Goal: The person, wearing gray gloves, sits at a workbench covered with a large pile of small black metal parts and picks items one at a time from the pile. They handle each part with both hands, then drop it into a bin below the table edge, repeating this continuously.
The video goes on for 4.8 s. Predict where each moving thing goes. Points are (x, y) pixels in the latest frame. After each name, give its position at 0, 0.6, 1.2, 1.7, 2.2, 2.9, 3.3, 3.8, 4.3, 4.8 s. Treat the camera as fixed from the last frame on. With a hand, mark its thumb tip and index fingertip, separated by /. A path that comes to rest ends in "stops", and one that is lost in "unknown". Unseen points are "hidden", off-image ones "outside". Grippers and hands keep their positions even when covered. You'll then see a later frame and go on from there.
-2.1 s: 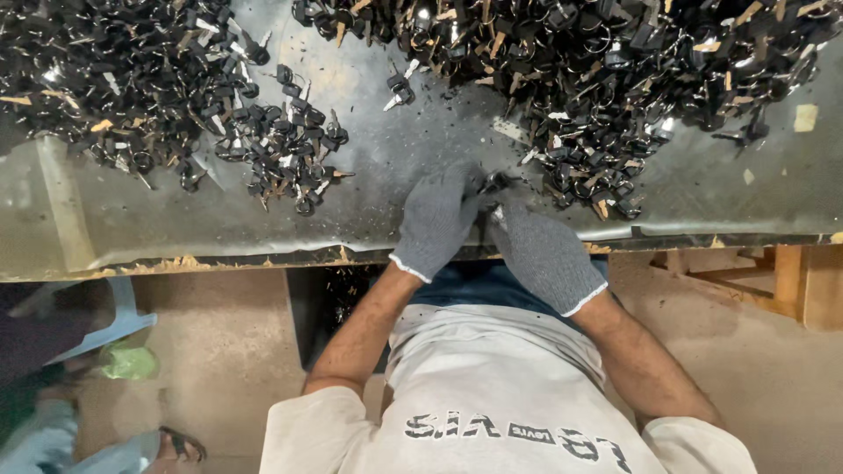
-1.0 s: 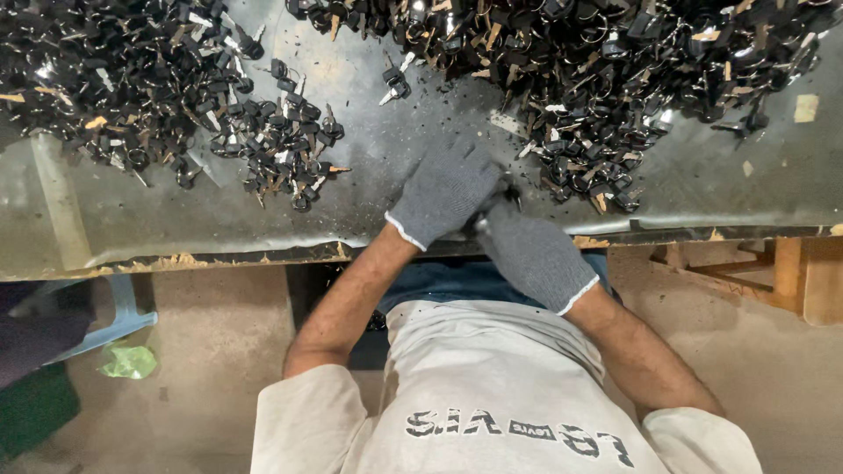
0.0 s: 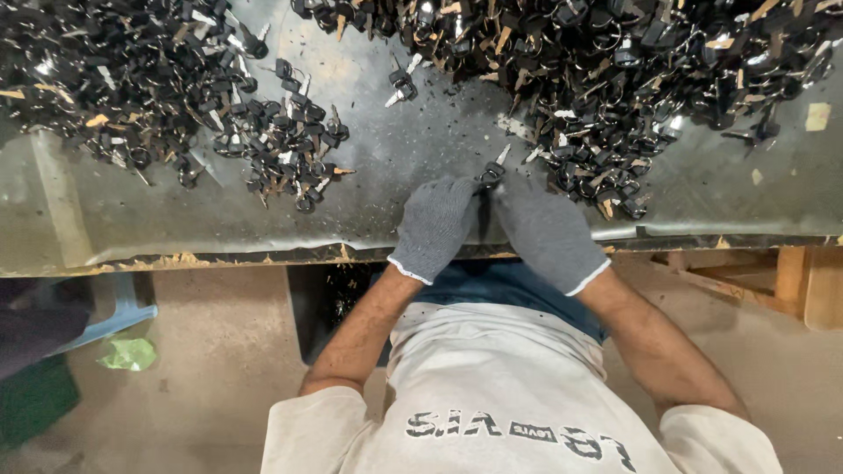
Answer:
black-headed keys on a ring: (493, 172) (485, 168) (477, 183) (476, 179) (478, 180) (380, 185) (321, 189) stops
black-headed keys on a ring: (403, 83) (403, 83) (403, 83) (403, 83) (403, 83) (392, 84) (435, 127) (479, 172) (487, 171) (492, 170)
small metal trimming tool: hidden hidden hidden hidden hidden (466, 205) (474, 201) (484, 197) (494, 192) (496, 199)
left hand: (473, 203)/(473, 184) (467, 208)/(480, 183) (456, 202)/(454, 189) (462, 208)/(471, 182) (463, 205)/(475, 183) (373, 84)/(388, 53) (491, 201)/(497, 170) (468, 206)/(469, 190) (471, 209)/(476, 188) (470, 211)/(482, 181)
right hand: (501, 212)/(505, 194) (500, 210)/(501, 193) (499, 218)/(506, 186) (480, 224)/(489, 201) (492, 208)/(501, 192) (464, 218)/(473, 178) (490, 239)/(488, 210) (495, 201)/(505, 177) (492, 214)/(505, 189) (494, 205)/(505, 181)

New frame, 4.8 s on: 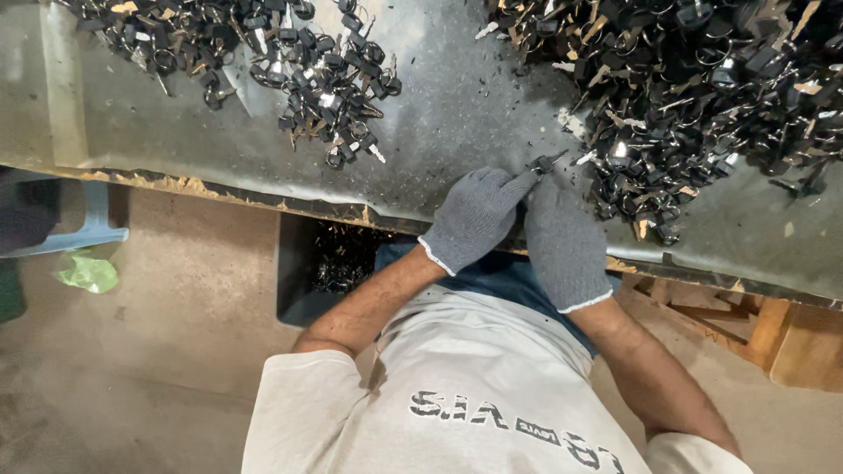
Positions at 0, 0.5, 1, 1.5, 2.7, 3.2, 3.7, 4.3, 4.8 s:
black-headed keys on a ring: (541, 166) (539, 180) (541, 194) (544, 177) (535, 182) (536, 170) (537, 168) (533, 169) (529, 163)
small metal trimming tool: (540, 196) (543, 204) (546, 202) (554, 200) hidden hidden (542, 194) (532, 198) (523, 202)
left hand: (509, 202)/(531, 175) (514, 203)/(509, 193) (520, 215)/(514, 210) (525, 223)/(521, 207) (514, 202)/(521, 190) (514, 196)/(522, 173) (518, 192)/(519, 180) (509, 199)/(518, 182) (510, 195)/(520, 168)
right hand: (535, 201)/(552, 180) (535, 220)/(548, 182) (549, 211)/(568, 196) (546, 220)/(564, 185) (545, 209)/(552, 200) (548, 211)/(560, 198) (536, 211)/(556, 186) (539, 200)/(554, 203) (542, 224)/(545, 205)

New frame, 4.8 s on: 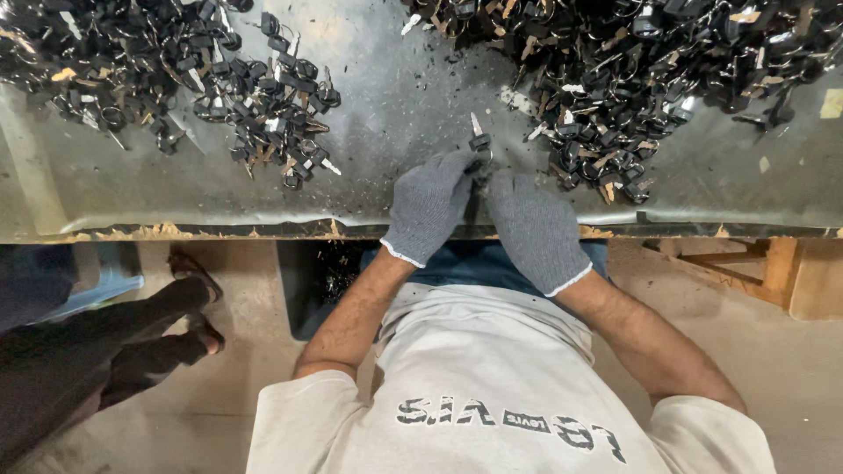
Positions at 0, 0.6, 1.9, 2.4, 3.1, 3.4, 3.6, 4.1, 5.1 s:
black-headed keys on a ring: (479, 145) (484, 151) (480, 174) (479, 172) (475, 164) (478, 161) (468, 156) (467, 159) (476, 152)
small metal trimming tool: (483, 184) (488, 179) (484, 184) (502, 183) (513, 179) (491, 175) (491, 175) (491, 175) (515, 159)
left hand: (466, 181)/(469, 151) (468, 190)/(466, 174) (470, 199)/(464, 193) (472, 192)/(463, 188) (467, 193)/(457, 188) (469, 194)/(467, 179) (469, 194)/(464, 183) (467, 198)/(471, 177) (462, 186)/(469, 168)
right hand: (506, 203)/(505, 184) (493, 194)/(507, 164) (484, 207)/(498, 185) (506, 199)/(523, 186) (510, 197)/(529, 166) (506, 193)/(513, 175) (509, 196)/(508, 176) (513, 186)/(521, 178) (488, 180)/(518, 139)

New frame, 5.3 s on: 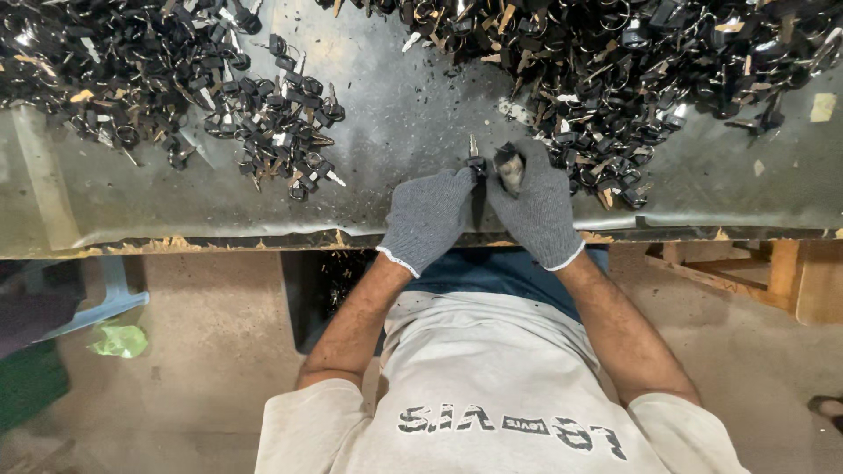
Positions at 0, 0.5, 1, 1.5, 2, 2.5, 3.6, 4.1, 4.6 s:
black-headed keys on a ring: (476, 165) (482, 160) (490, 175) (491, 165) (494, 165) (486, 159) (464, 143) (475, 145) (485, 151)
small metal trimming tool: (508, 167) (499, 172) (498, 189) (497, 185) hidden hidden (487, 195) (485, 196) (481, 203)
left hand: (466, 193)/(470, 177) (465, 198)/(466, 187) (474, 186)/(474, 167) (471, 187)/(467, 177) (469, 194)/(476, 174) (467, 188)/(470, 172) (441, 162)/(436, 140) (463, 154)/(477, 132) (474, 159)/(477, 111)
right hand: (490, 173)/(515, 144) (495, 193)/(517, 175) (494, 207)/(510, 193) (495, 201)/(509, 181) (500, 197)/(505, 187) (499, 187)/(505, 173) (490, 212)/(503, 180) (487, 211)/(504, 190) (485, 224)/(500, 202)

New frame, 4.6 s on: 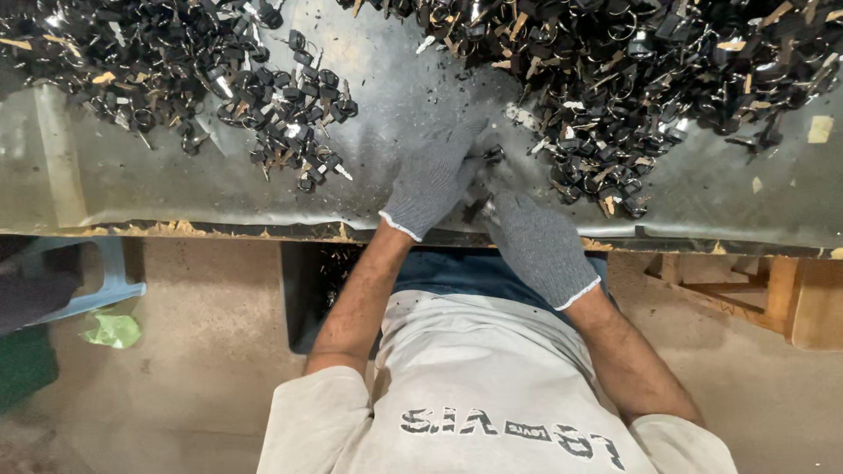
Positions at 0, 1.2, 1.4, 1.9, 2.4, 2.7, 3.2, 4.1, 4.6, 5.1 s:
black-headed keys on a ring: (491, 155) (499, 174) (385, 138) hidden hidden hidden hidden hidden hidden hidden
small metal trimming tool: (485, 208) (496, 191) (503, 190) (511, 195) (510, 191) (528, 207) (525, 215) (518, 224) stops
small heap of black-headed keys: (295, 116) (295, 116) (295, 116) (213, 68) (211, 63) hidden hidden hidden hidden hidden
large pile of black-headed keys: (607, 72) (607, 72) (607, 72) (607, 72) (607, 72) (607, 72) (607, 72) (616, 10) (625, 23) (628, 29)
left hand: (480, 163)/(485, 116) (479, 199)/(483, 183) (396, 154)/(383, 131) (257, 64)/(241, 50) (202, 49)/(104, 37) (300, 14)/outside (266, 4)/outside (484, 74)/(461, 49) (558, 27)/outside (572, 72)/(531, 22)
right hand: (487, 229)/(503, 208) (508, 193)/(521, 190) (501, 204)/(515, 184) (505, 210)/(526, 164) (506, 208)/(521, 162) (514, 208)/(537, 184) (510, 216)/(527, 209) (505, 219)/(523, 215) (505, 218)/(524, 206) (505, 223)/(524, 207)

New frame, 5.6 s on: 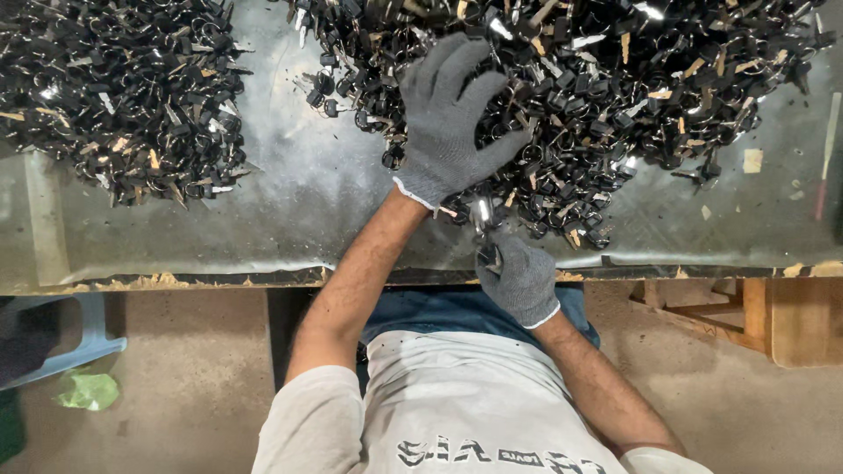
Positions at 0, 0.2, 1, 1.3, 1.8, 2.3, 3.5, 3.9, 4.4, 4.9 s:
small metal trimming tool: (490, 258) (491, 256) (495, 241) (466, 224) (457, 240) (446, 237) (448, 238) (441, 238) (439, 243) (438, 248)
black-headed keys on a ring: hidden hidden (434, 202) (434, 210) (445, 242) (438, 225) stops
large pile of black-headed keys: (560, 92) (561, 87) (540, 123) stops
left hand: (521, 125)/(498, 73) (548, 87)/(525, 1) (445, 205)/(429, 190) (416, 229)/(419, 207) (431, 255)/(434, 239) (425, 244)/(420, 230) (421, 244)/(419, 230) (422, 247)/(422, 234) (417, 257)/(422, 232) (418, 251)/(415, 238)
right hand: (481, 261)/(494, 238) (481, 259)/(494, 240) (476, 256)/(483, 244) (455, 250)/(455, 212) (463, 250)/(465, 225) (443, 257)/(447, 213) (446, 256)/(454, 243) (451, 245)/(458, 239) (446, 257)/(454, 250) (448, 261)/(457, 244)

